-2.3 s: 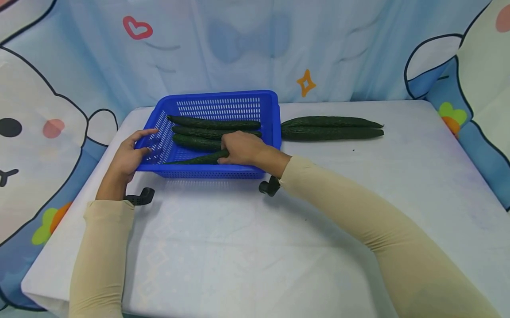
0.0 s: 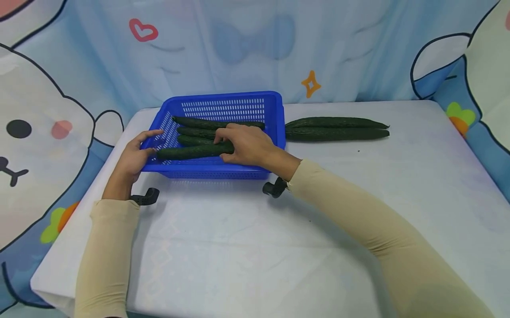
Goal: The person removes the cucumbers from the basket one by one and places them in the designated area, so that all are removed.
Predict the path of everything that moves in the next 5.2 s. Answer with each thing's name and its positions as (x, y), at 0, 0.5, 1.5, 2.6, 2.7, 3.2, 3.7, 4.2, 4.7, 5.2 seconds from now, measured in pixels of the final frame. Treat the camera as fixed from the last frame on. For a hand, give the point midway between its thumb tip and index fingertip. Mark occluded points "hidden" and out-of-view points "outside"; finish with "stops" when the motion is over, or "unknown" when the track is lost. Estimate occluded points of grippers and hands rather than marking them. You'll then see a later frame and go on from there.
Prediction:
dark green cucumber: (214, 150) (218, 146) (237, 148) (283, 144) (291, 143) (329, 137) (358, 129) (350, 139) (340, 144) (337, 143)
right hand: (234, 151) (234, 148) (262, 150) (315, 143) (323, 142) (357, 137) (380, 130) (370, 139) (356, 142) (354, 141)

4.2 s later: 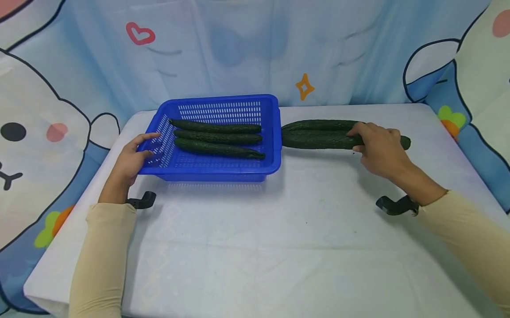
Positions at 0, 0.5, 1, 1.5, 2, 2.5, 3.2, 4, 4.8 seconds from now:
dark green cucumber: (345, 141) (335, 146) stops
right hand: (364, 141) (351, 144) (349, 143) (351, 144) (351, 144) (344, 140) (279, 150) (237, 149) (242, 153)

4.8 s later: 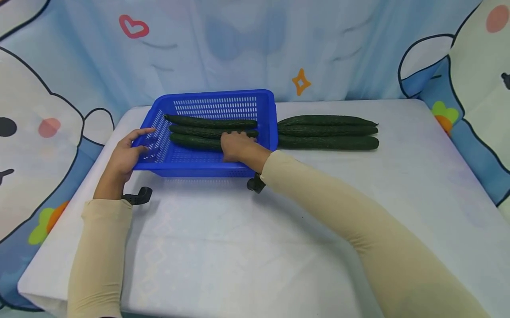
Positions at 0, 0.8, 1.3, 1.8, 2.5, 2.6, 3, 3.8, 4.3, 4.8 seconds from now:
dark green cucumber with a pale spot: (214, 145) (211, 153) (211, 153) (212, 151) (216, 147) (216, 147) (217, 147) (219, 143) (216, 139) (214, 134)
right hand: (239, 149) (234, 156) (233, 148) (232, 148) (228, 143) (228, 144) (232, 147) (232, 144) (229, 139) (228, 132)

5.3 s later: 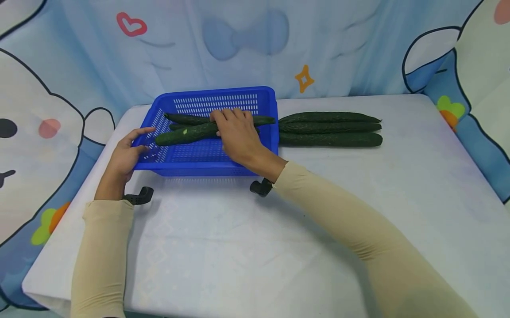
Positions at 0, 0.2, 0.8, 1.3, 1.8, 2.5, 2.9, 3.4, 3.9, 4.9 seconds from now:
dark green cucumber with a pale spot: (214, 129) (215, 129) (224, 133) (262, 138) (304, 136) (351, 139) (343, 147) (335, 148) (331, 147) (329, 149)
right hand: (233, 128) (237, 128) (247, 130) (279, 137) (320, 136) (367, 138) (355, 147) (343, 148) stops

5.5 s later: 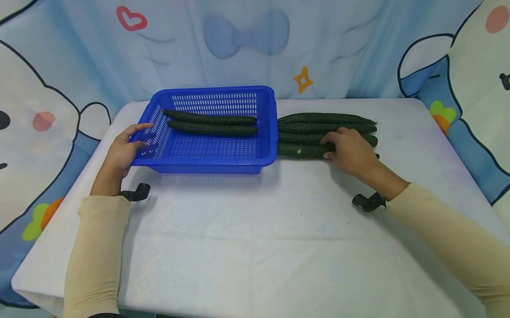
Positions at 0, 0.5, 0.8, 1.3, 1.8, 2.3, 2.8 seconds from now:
right hand: (336, 150) (335, 154) (335, 153) (335, 149) (334, 149) (315, 121) (249, 109)

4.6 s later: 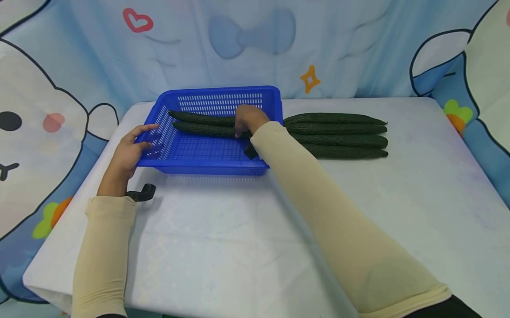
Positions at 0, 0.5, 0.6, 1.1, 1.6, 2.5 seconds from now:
dark green cucumber: (218, 131) (217, 130) (218, 129) (219, 128) (219, 128) (222, 121)
right hand: (253, 133) (252, 131) (253, 129) (252, 123) (244, 130) (245, 117)

